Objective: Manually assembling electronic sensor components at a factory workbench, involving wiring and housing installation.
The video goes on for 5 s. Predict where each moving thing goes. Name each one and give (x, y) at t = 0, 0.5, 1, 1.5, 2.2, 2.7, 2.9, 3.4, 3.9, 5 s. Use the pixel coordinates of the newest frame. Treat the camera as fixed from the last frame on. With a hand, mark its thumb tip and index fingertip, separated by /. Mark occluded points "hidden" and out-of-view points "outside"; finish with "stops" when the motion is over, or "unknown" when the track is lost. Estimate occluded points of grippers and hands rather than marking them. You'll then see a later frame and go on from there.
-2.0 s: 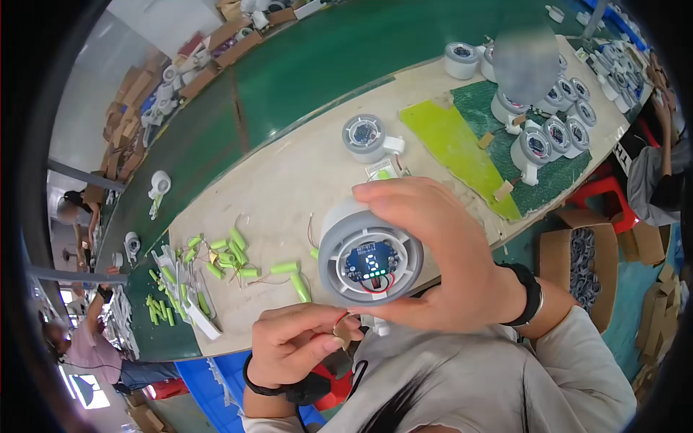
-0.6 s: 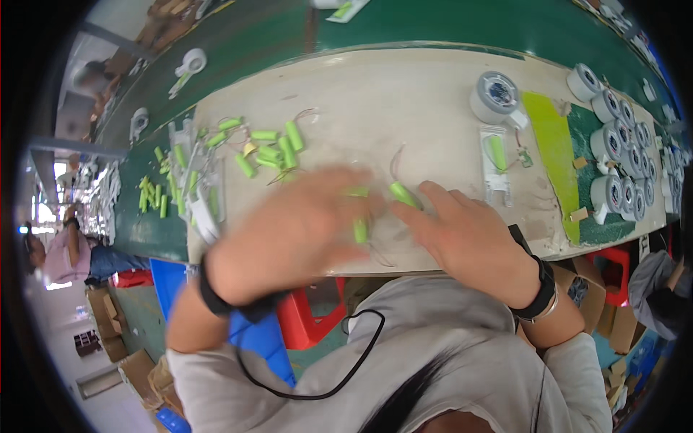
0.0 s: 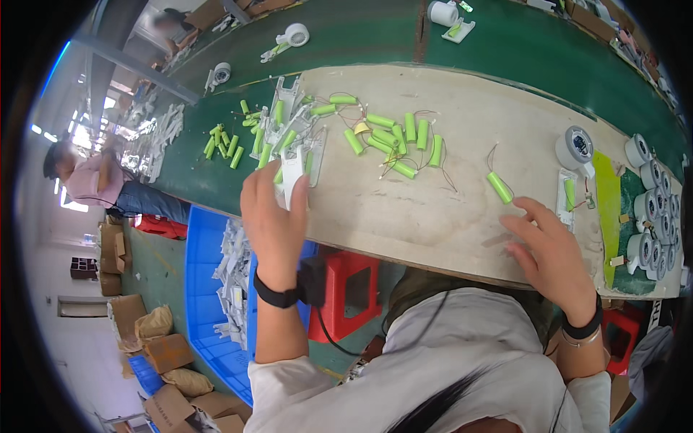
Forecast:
round white and grey fan head with wired board: (637, 149) (637, 149) (637, 149) (637, 149) (649, 146) (539, 223) (538, 231) (537, 254) (537, 254) (540, 261)
white handle shell with green battery: (293, 175) (317, 179) (480, 202) (584, 298) (579, 296) (578, 271) (576, 274) (564, 243) (554, 245) hidden
left hand: (299, 180)/(276, 162) (327, 202)/(308, 183) (447, 232)/(471, 213) (584, 295)/(616, 263) (644, 154)/(652, 128) (531, 237)/(554, 204) (550, 212)/(557, 197) (539, 221)/(536, 207) (541, 233)/(538, 223) (548, 241)/(550, 219)
right hand: (517, 250)/(511, 223) (505, 277)/(505, 258) (548, 240)/(558, 214) (598, 286)/(600, 277) (592, 286)/(591, 280) (591, 267)/(592, 261) (588, 272)/(588, 266) (571, 242)/(572, 237) (561, 243)/(563, 239) (567, 236)/(571, 225)

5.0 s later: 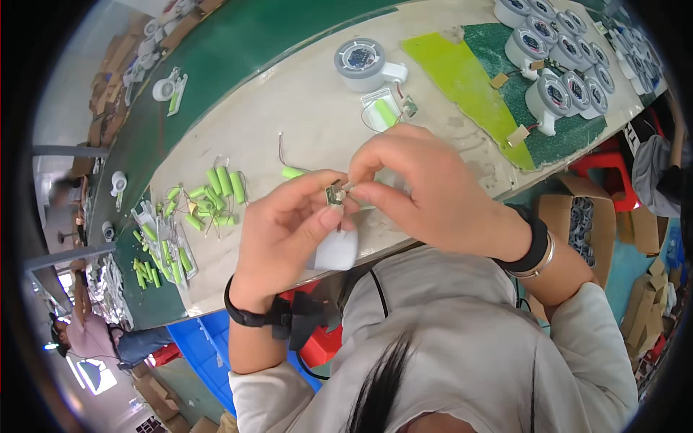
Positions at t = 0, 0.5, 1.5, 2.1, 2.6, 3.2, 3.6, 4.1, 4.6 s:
round white and grey fan head with wired board: (335, 245) (365, 244) (425, 283) (406, 267) (394, 237) (212, 37) (202, 56) stops
white handle shell with green battery: hidden (322, 153) (310, 179) (315, 175) (307, 157) (198, 30) (190, 70) stops
white handle shell with green battery: hidden hidden hidden hidden hidden hidden hidden (161, 253) (209, 223)
left hand: (341, 212)/(341, 180) (262, 202)/(273, 159) (249, 264)/(245, 196) (250, 236)/(256, 182) (254, 197)/(257, 156) (194, 38)/(193, 39) (81, 210)/(83, 208) (167, 262)/(162, 259) (207, 243)/(185, 228)
right hand: (369, 185)/(363, 171) (381, 281)/(355, 197) (427, 189)/(363, 248) (410, 184)/(353, 248) (396, 166)/(349, 223) (398, 195)/(371, 221) (406, 211)/(386, 230) (363, 241)/(356, 252) (253, 222)/(235, 189)

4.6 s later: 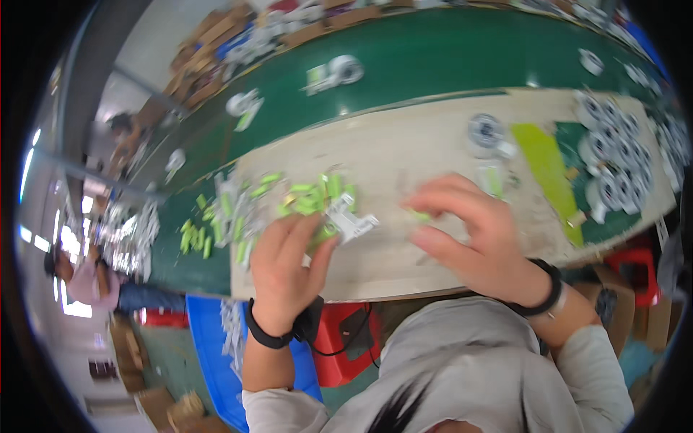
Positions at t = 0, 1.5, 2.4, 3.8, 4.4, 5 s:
round white and grey fan head with wired board: (590, 61) (552, 136) (496, 219) (496, 219) (496, 219) (492, 276)
white handle shell with green battery: (341, 222) (567, 245) (580, 276) (525, 223) (521, 229) (513, 227)
left hand: (327, 239)/(318, 217) (543, 145)/(569, 120) (525, 185)/(531, 182) (504, 247)/(506, 225) (500, 252)/(500, 232) (499, 253)/(508, 237)
right hand: (419, 233)/(410, 203) (571, 250)/(572, 246) (583, 272)/(583, 267) (531, 247)/(535, 240) (527, 251)/(530, 245) (522, 260)/(524, 255)

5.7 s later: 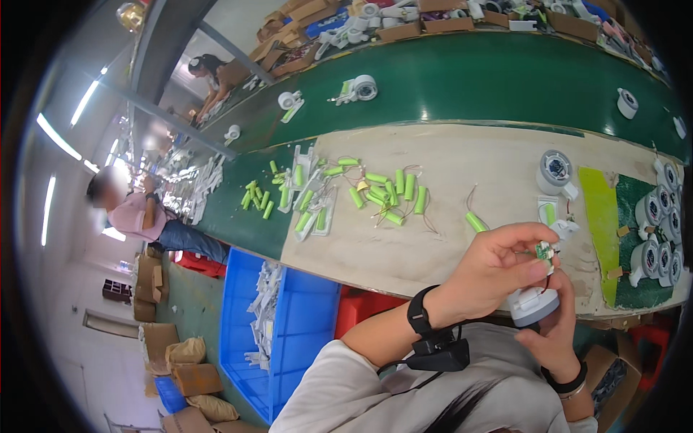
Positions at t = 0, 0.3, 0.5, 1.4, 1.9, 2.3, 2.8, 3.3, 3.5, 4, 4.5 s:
round white and grey fan head with wired board: (534, 305) (525, 304) (533, 325) (528, 320) (524, 322) (522, 298) (459, 74) (427, 69) stops
white handle shell with green battery: (559, 231) (543, 241) (528, 248) (504, 223) (495, 230) (508, 219) (453, 51) (412, 75) stops
white handle shell with green battery: (301, 170) (301, 170) (301, 170) (301, 170) (301, 170) (301, 170) (301, 170) (301, 170) (301, 170) (301, 168) (381, 175)
left hand: (537, 270)/(551, 235) (513, 268)/(521, 226) (517, 273)/(526, 226) (461, 249)/(465, 204) (443, 253)/(449, 209) (448, 218)/(456, 178) (438, 51)/(432, 46) (332, 168)/(335, 160) (330, 176)/(332, 167) (295, 153)/(287, 145) (373, 193)/(358, 165)
right hand: (520, 340)/(552, 267) (503, 341)/(547, 268) (545, 358)/(548, 276) (526, 361)/(558, 276) (519, 356)/(557, 288) (519, 330)/(554, 262) (541, 290)/(549, 262) (532, 306)/(536, 287) (520, 317)/(523, 298) (498, 319)/(502, 301) (489, 281)/(491, 253)

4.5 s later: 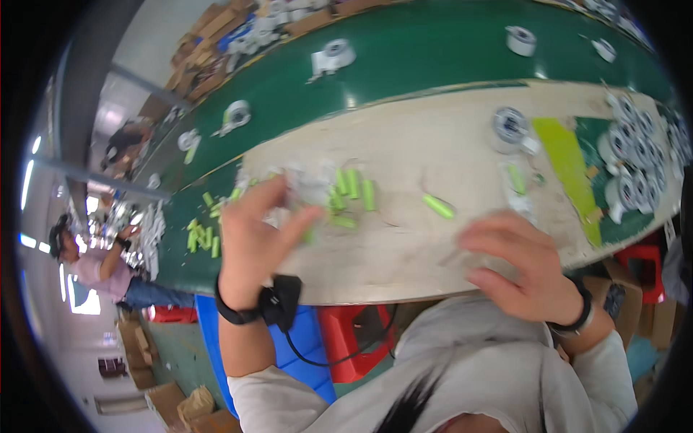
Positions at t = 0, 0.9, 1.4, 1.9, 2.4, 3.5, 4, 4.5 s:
round white and grey fan head with wired board: (521, 41) (521, 41) (509, 30) (463, 244) (447, 226) hidden hidden hidden
white handle shell with green battery: (309, 200) (601, 222) (577, 236) (576, 263) (591, 244) (570, 243) (556, 253) (562, 248)
left hand: (312, 207)/(287, 179) (555, 78)/(547, 56) (511, 40)/(519, 18) (460, 264)/(491, 242) (497, 236)/(498, 226) (504, 254)/(506, 249) (506, 265)/(509, 261) (500, 261)/(507, 247)
right hand: (473, 274)/(469, 245) (590, 239)/(591, 230) (568, 256)/(565, 242) (565, 261)/(553, 255) (584, 253)/(577, 246) (531, 266)/(533, 260) (525, 275)/(528, 269) (528, 264)/(529, 257)

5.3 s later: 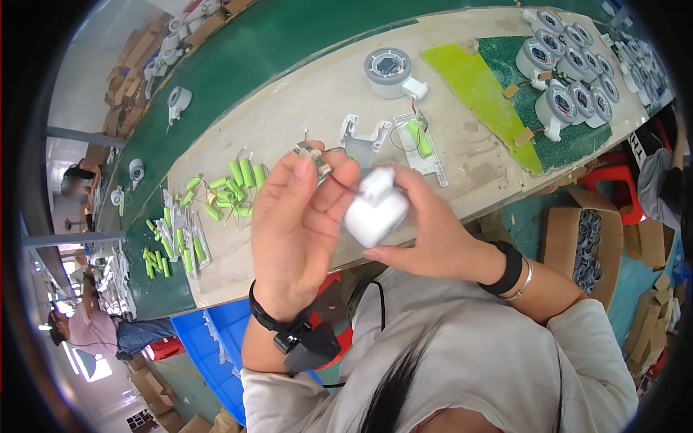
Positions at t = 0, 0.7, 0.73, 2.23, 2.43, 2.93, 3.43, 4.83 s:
round white and grey fan head with wired board: (376, 212) (414, 249) (413, 250) (401, 245) (399, 230) (359, 159) (249, 76) (249, 76)
white handle shell with green battery: (363, 143) (334, 157) (333, 158) (321, 156) (319, 146) (308, 106) (220, 95) (220, 95)
left hand: (298, 166)/(314, 143) (287, 205)/(283, 152) (283, 209)/(279, 156) (275, 167)/(270, 123) (286, 132)/(283, 95) (274, 50)/(275, 40) (168, 95)/(158, 99) (282, 196)/(290, 186)
right hand: (374, 243)/(377, 171) (433, 190)/(382, 229) (430, 191)/(379, 230) (413, 170)/(366, 202) (412, 153)/(369, 175) (416, 134)/(361, 164) (447, 178)/(404, 197) (400, 190)/(394, 191)

